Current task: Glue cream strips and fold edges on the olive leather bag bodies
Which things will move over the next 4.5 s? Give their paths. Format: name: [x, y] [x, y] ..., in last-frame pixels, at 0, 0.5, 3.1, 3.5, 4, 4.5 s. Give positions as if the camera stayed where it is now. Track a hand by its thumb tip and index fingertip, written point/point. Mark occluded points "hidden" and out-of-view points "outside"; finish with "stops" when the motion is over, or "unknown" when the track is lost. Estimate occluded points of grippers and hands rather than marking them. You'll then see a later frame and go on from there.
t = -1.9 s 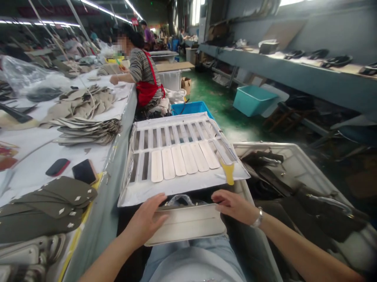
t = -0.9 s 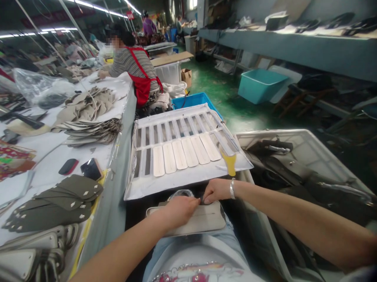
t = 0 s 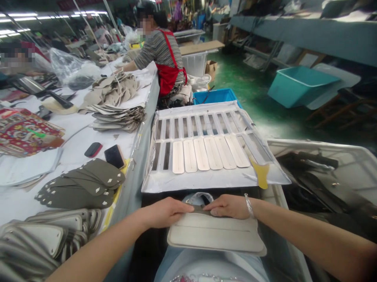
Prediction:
olive leather bag body with cream strip: [215, 233] [212, 230] [213, 226] [215, 225] [213, 225] [211, 224]
left hand: [183, 215]/[198, 211] [174, 216]/[184, 214] [227, 251]/[225, 249] [224, 240]/[224, 245] [207, 247]/[207, 238] [201, 235]/[200, 239]
right hand: [211, 214]/[203, 213] [185, 210]/[183, 214] [246, 240]/[237, 251] [235, 240]/[229, 253] [224, 235]/[216, 247] [213, 232]/[207, 248]

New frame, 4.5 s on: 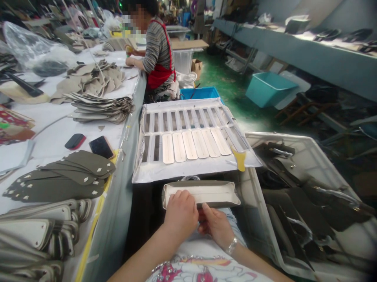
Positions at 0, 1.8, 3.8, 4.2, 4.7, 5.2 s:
olive leather bag body with cream strip: [201, 195] [201, 191] hidden [229, 196] [229, 196] [212, 194]
yellow plastic scraper: [240, 159] [240, 159] [259, 154] [260, 182] [259, 192] [238, 193]
left hand: [193, 204]/[193, 208] [169, 198]/[168, 200] unknown

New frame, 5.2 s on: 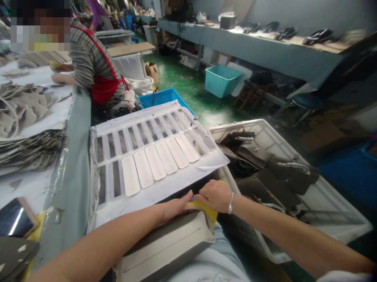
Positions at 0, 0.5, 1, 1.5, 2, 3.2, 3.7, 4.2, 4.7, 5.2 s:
olive leather bag body with cream strip: [165, 247] [164, 248] [164, 253] [166, 258] [171, 261] [162, 254] [158, 252] [158, 252] [160, 247] [157, 246]
yellow plastic scraper: [208, 209] [209, 212] [209, 222] [226, 233] [231, 224] [224, 245] [214, 251] [212, 250] [210, 239] [205, 230]
left hand: [192, 190]/[199, 212] [195, 202]/[196, 218] [196, 210]/[204, 219] [193, 216]/[193, 217] [207, 246]/[196, 207] [198, 247]/[205, 208] [190, 250]/[200, 208] [190, 245]/[199, 210] [188, 241]/[199, 206] [194, 236]/[195, 206]
right hand: [196, 195]/[206, 201] [195, 199]/[206, 203] [196, 205]/[205, 211] [210, 207]/[221, 219] [222, 215]/[231, 221] [216, 237]/[219, 239] [213, 245]/[214, 247] [210, 244]/[209, 247] [210, 241]/[208, 241] [205, 235]/[205, 238]

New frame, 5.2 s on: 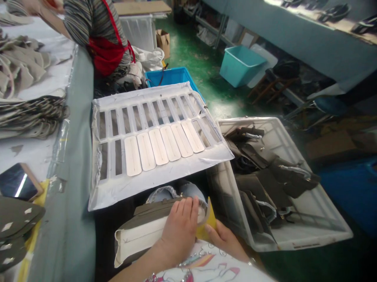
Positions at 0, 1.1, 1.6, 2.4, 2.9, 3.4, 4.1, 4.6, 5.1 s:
olive leather bag body with cream strip: [158, 229] [159, 233] [159, 232] [161, 233] [163, 238] [161, 243] [161, 233] stops
yellow plastic scraper: [209, 224] [234, 202] [231, 195] [228, 185] [191, 186] [146, 208] [112, 225] [114, 223] [120, 220]
left hand: [194, 224]/[197, 198] [200, 237]/[200, 206] [200, 237]/[201, 206] [200, 241]/[195, 207] [202, 255]/[193, 215] [87, 251]/[119, 226] [102, 247]/[122, 235] unknown
right hand: [205, 226]/[203, 227] [223, 198]/[216, 197] unknown

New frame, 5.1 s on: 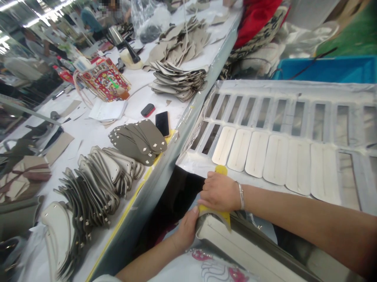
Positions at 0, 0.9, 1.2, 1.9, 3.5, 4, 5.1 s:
olive leather bag body with cream strip: [247, 252] [259, 269] [256, 280] [249, 279] outside [260, 272] [263, 272]
yellow plastic scraper: [218, 205] [235, 230] [244, 248] [201, 281] [207, 255] outside outside
left hand: [196, 211]/[203, 214] [207, 206]/[219, 206] [212, 215]/[223, 217] [187, 208]/[209, 210] [224, 226]/[224, 216] [190, 217]/[205, 210] [210, 215]/[217, 208]
right hand: [198, 201]/[208, 199] [219, 208]/[225, 212] [231, 220]/[241, 226] [199, 266]/[198, 268] [202, 242]/[198, 250] outside outside

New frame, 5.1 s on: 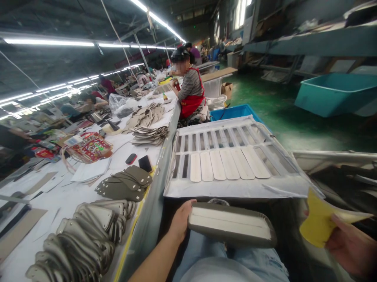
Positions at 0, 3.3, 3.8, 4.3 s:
left hand: [190, 203]/[195, 201] outside outside outside

